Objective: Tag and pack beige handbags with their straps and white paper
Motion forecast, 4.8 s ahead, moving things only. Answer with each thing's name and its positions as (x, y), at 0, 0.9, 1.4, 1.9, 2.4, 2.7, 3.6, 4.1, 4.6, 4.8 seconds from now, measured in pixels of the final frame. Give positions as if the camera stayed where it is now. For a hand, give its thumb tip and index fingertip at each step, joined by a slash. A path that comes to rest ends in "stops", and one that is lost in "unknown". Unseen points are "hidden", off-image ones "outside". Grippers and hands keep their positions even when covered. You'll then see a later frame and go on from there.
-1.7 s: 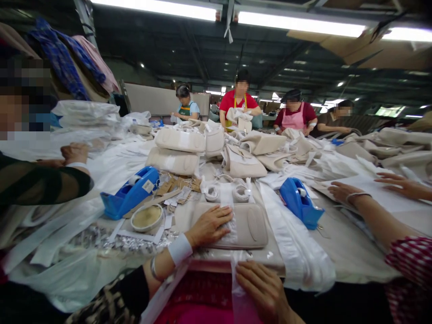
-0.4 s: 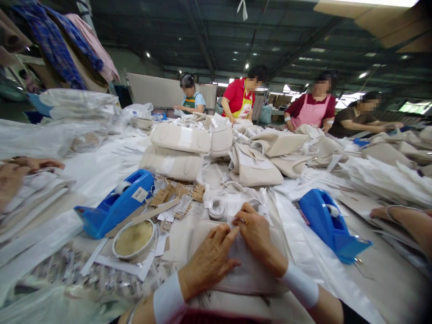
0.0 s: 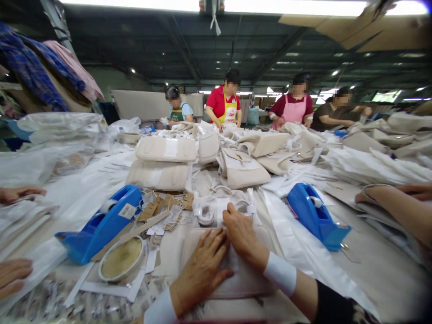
beige handbag: (228, 261) (239, 257) (229, 253) (230, 255) (232, 263) (231, 263) (230, 261) (230, 260) (230, 258) (229, 252)
white paper strip: (225, 252) (231, 254) (229, 245) (230, 248) (228, 256) (230, 259) (229, 254) (227, 251) (227, 246) (226, 242)
left hand: (228, 275)/(233, 243) (237, 279)/(233, 246) (228, 264)/(235, 243) (228, 265)/(235, 243) (231, 277)/(233, 248) (232, 277)/(231, 247) (231, 275)/(234, 245) (227, 276)/(233, 247) (231, 283)/(233, 252) (229, 283)/(232, 252)

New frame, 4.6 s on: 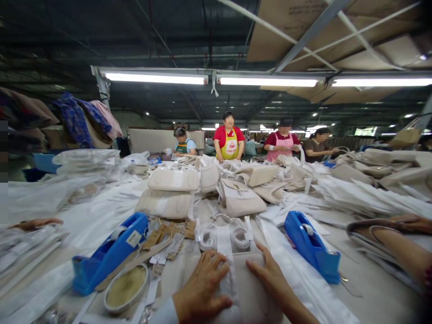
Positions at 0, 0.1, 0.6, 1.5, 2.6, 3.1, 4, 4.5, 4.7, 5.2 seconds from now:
beige handbag: (231, 283) (229, 278) (228, 275) (231, 286) (227, 279) (230, 281) (230, 294) (231, 292) (232, 293) (229, 289)
white paper strip: (227, 270) (226, 266) (224, 261) (225, 271) (226, 272) (229, 273) (227, 287) (227, 289) (227, 291) (226, 279)
left hand: (231, 310)/(233, 276) (230, 310)/(232, 277) (220, 283)/(224, 276) (219, 296)/(228, 270) (222, 270)/(233, 260) (225, 270)/(234, 259) (224, 272)/(233, 262) (224, 270)/(232, 261) (225, 272)/(234, 260) (222, 272)/(230, 259)
right hand: (251, 260)/(254, 243) (251, 260)/(253, 243) (253, 271)/(255, 248) (237, 288)/(224, 272) (325, 230)/(326, 236) (339, 246)/(337, 242) (229, 246)/(230, 251) (220, 245)/(222, 249) (218, 246)/(220, 245) (244, 232)/(250, 222)

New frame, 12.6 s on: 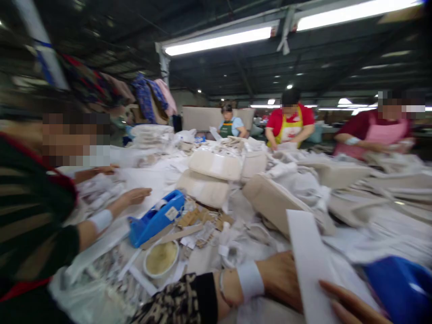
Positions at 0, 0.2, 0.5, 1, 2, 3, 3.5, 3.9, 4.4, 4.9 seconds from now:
beige handbag: hidden outside outside outside outside (280, 309) outside outside outside outside
white paper strip: hidden (337, 316) outside outside outside outside outside outside hidden hidden

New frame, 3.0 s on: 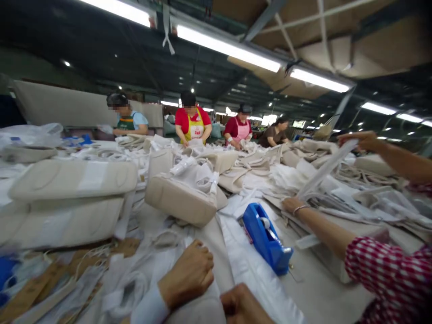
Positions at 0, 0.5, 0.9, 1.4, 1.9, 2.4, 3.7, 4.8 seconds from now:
beige handbag: (189, 310) outside outside outside outside outside (153, 318) hidden
white paper strip: (215, 302) (226, 311) (226, 298) hidden hidden hidden hidden hidden
left hand: (211, 270)/(208, 277) (218, 267)/(212, 271) (221, 267)/(213, 274) (229, 272)/(221, 279) unknown
right hand: (214, 303)/(218, 314) outside/(219, 301) (218, 318)/(227, 285) (236, 299)/(233, 269) outside/(35, 296) outside outside unknown

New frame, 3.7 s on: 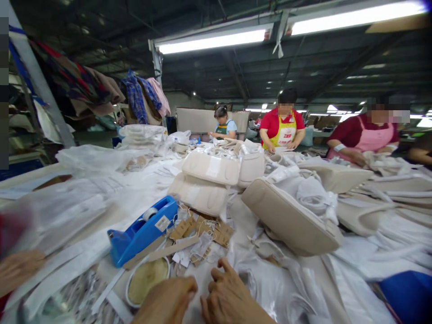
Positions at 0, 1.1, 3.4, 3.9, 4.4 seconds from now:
beige handbag: (250, 310) hidden hidden (251, 292) outside
white paper strip: hidden hidden (270, 163) (225, 175) outside

